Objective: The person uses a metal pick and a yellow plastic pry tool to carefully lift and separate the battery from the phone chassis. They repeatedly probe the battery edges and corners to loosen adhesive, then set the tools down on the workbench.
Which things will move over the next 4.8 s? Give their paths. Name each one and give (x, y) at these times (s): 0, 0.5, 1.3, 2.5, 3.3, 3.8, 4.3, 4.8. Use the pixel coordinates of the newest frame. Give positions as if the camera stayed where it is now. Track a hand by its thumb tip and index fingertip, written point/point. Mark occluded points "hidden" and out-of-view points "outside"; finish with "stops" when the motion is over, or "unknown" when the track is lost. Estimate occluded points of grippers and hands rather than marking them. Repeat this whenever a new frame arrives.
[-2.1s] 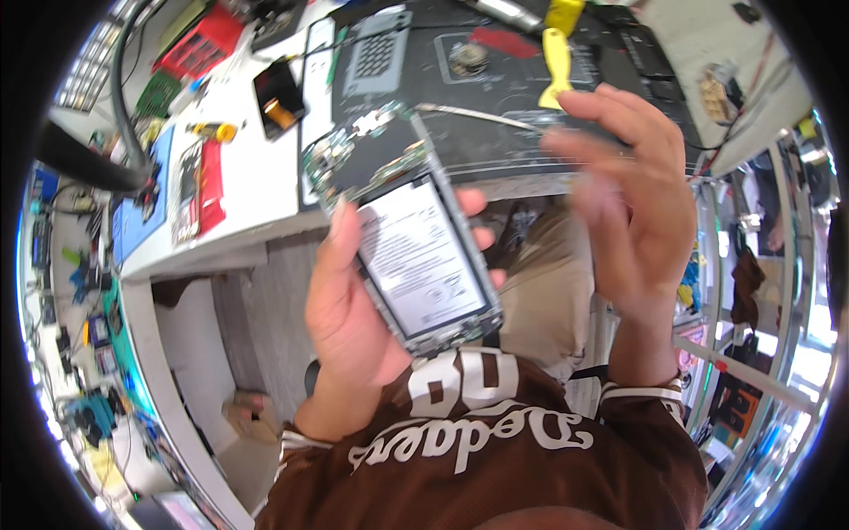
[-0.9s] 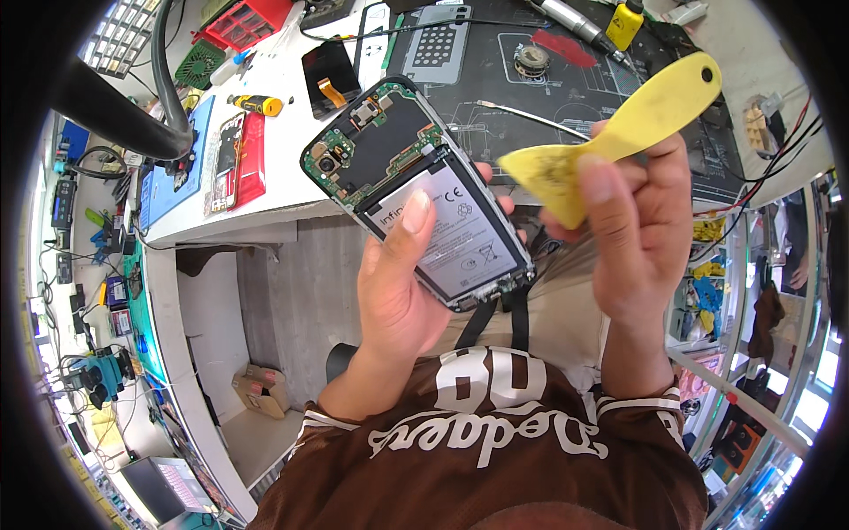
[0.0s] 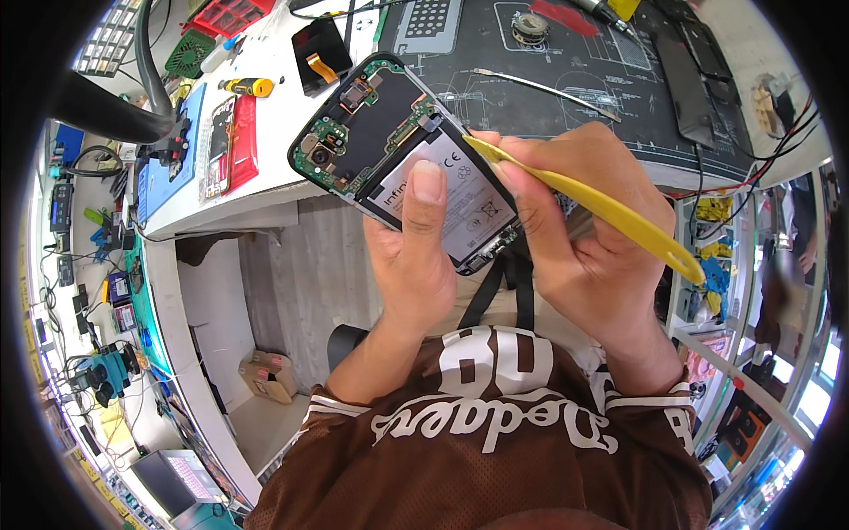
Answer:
opened smartphone with exposed battery: (406, 166) (381, 165) (400, 165) (362, 139) (382, 147) (390, 144) (383, 153) (374, 164)
yellow plastic pry tool: (588, 196) (575, 228) (623, 48) (617, 69) stops
thin metal pick: (549, 90) (549, 90) (549, 90) (460, 107) (473, 122) (472, 115) (470, 126) (467, 139)
left hand: (420, 176)/(457, 132) (371, 188)/(433, 135) (348, 156)/(414, 129) (377, 158)/(397, 100) (304, 196)/(392, 83) (357, 175)/(384, 73) (266, 214)/(388, 72) (274, 255)/(372, 92)
right hand: (519, 172)/(514, 147) (501, 193)/(510, 174) (565, 74)/(575, 63) (484, 119)/(470, 86) (521, 132)/(503, 114) (517, 139)/(498, 113) (494, 155)/(494, 120) (505, 171)/(508, 130)

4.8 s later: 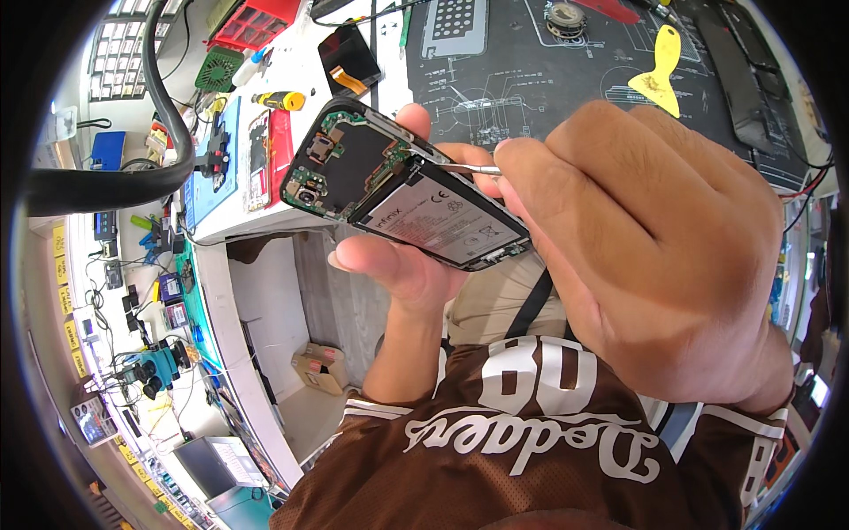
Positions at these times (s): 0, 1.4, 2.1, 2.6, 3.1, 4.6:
opened smartphone with exposed battery: (402, 189) (422, 157) (425, 172) (438, 163) (444, 172) (408, 184)
thin metal pick: (491, 170) (518, 118) (515, 147) (531, 132) (528, 142) (506, 172)
left hand: (306, 286)/(394, 110) (462, 184)/(434, 78) (387, 206)/(442, 80) (425, 198)/(467, 80) (398, 194)/(462, 90) (418, 244)/(439, 92)
right hand: (538, 202)/(535, 161) (571, 149)/(560, 126) (572, 153)/(556, 154) (592, 148)/(579, 135) (591, 166)/(576, 148) (548, 195)/(530, 167)

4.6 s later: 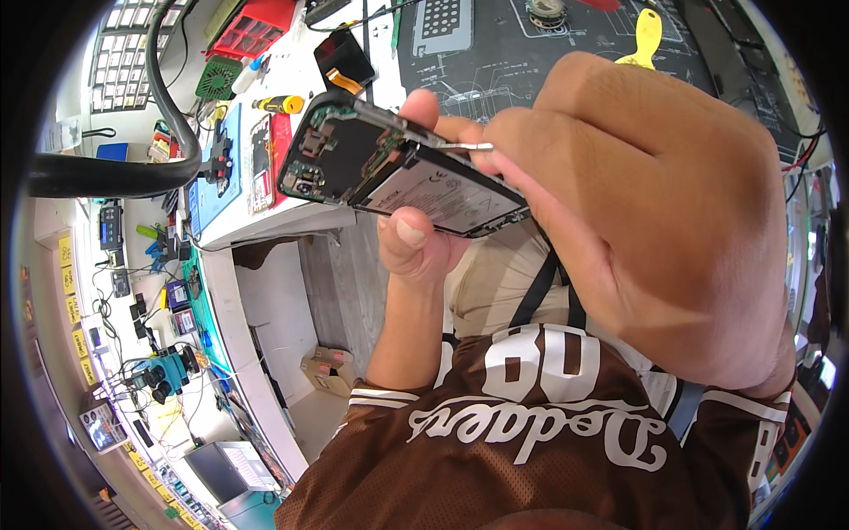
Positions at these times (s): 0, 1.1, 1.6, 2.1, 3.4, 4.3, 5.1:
opened smartphone with exposed battery: (402, 172) (467, 184) (507, 198) (477, 203) (469, 195) (474, 197) (459, 195)
thin metal pick: (484, 147) (563, 150) (695, 182) (686, 268) (666, 286) (682, 256) (648, 295)
left hand: (413, 225)/(428, 87) (421, 259)/(523, 115) (393, 209)/(558, 108) (344, 241)/(478, 108) (351, 275)/(471, 111) (351, 277)/(487, 117) (348, 290)/(474, 114)
right hand: (526, 168)/(503, 140) (583, 176)/(555, 151) (649, 160)/(618, 114) (637, 250)/(626, 197) (605, 244)/(599, 212) (605, 235)/(587, 207) (597, 250)/(579, 221)

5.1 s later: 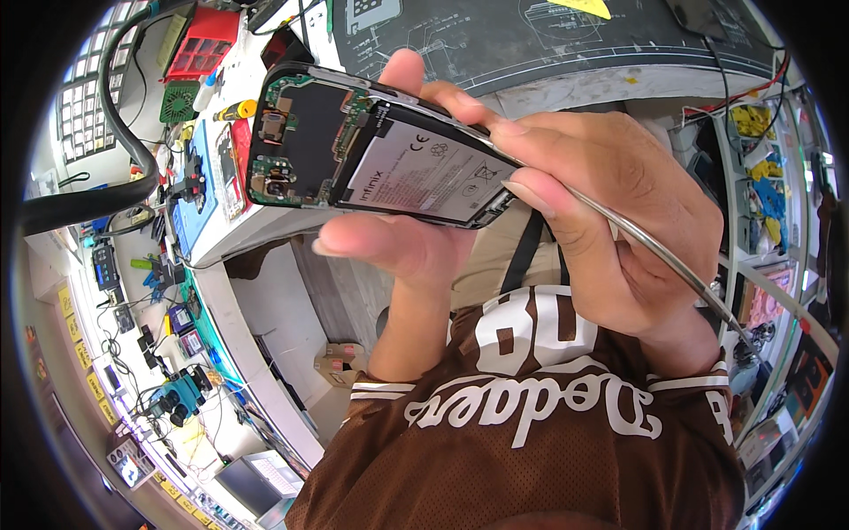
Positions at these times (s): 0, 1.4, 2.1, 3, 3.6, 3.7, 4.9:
opened smartphone with exposed battery: (382, 150) (364, 180) (361, 169) (367, 168) (385, 180) (384, 176) (393, 165)
thin metal pick: (620, 220) (627, 158) (578, 207) (612, 195) (648, 162) (647, 161) (641, 135)
left hand: (294, 270)/(382, 65) (323, 326)/(369, 92) (364, 345)/(365, 80) (338, 354)/(376, 66) (327, 341)/(402, 84) (327, 339)/(403, 83) (314, 320)/(404, 68)
right hand: (545, 176)/(514, 146) (503, 160)/(463, 145) (498, 168)/(458, 139) (515, 159)/(478, 124) (536, 156)/(488, 142) (535, 156)/(487, 140) (541, 143)/(495, 118)

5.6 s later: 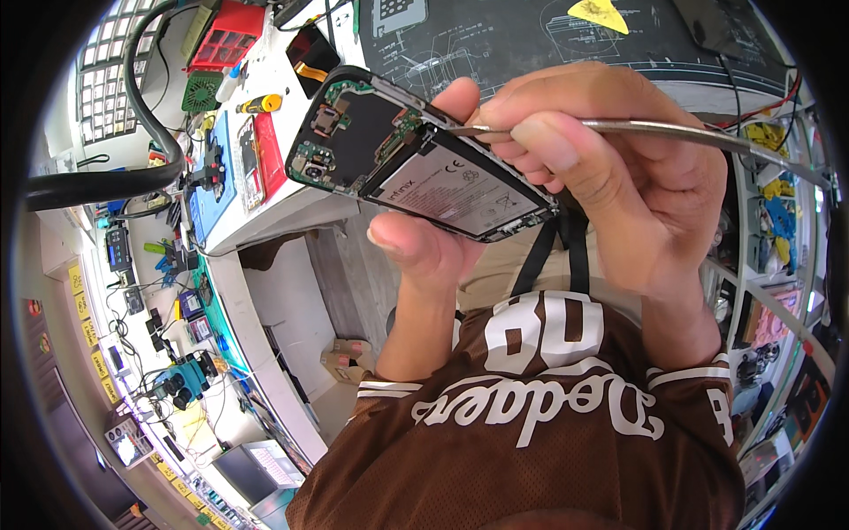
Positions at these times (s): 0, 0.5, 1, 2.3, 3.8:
opened smartphone with exposed battery: (417, 159) (371, 115) (364, 108) (409, 68) (348, 116)
thin metal pick: (645, 127) (640, 83) (629, 73) (648, 56) (449, 244)
left hand: (318, 258)/(436, 65) (366, 226)/(423, 35) (371, 180)/(420, 26) (296, 62)/outside (262, 141)/(334, 42)
right hand: (545, 129)/(507, 122) (535, 80)/(483, 66) (513, 63)/(467, 47) (625, 52)/(589, 62) (458, 247)/(407, 201)

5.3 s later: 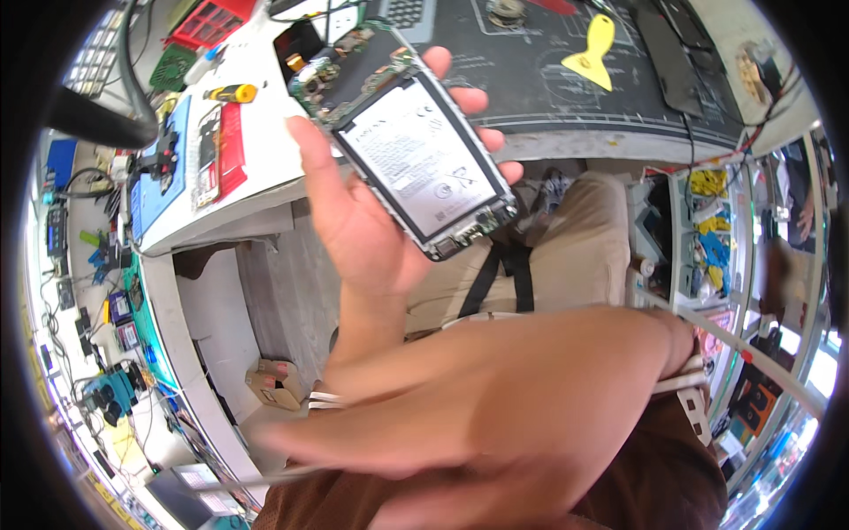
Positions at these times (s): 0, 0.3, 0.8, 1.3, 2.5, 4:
opened smartphone with exposed battery: (402, 139) (390, 124) (400, 125) (384, 150) (395, 156) (409, 154)
thin metal pick: (302, 472) (645, 179) (648, 162) (634, 201) (630, 210) (639, 192)
left hand: (291, 128)/(433, 59) (343, 108)/(404, 38) (362, 118)/(380, 33) (343, 148)/(342, 52) (368, 141)/(359, 54) (381, 139)/(387, 59)
right hand: (450, 452)/(379, 434) (656, 200)/(637, 138) (701, 181)/(618, 122) (595, 199)/(575, 161) (583, 185)/(559, 164) (580, 178)/(554, 168)

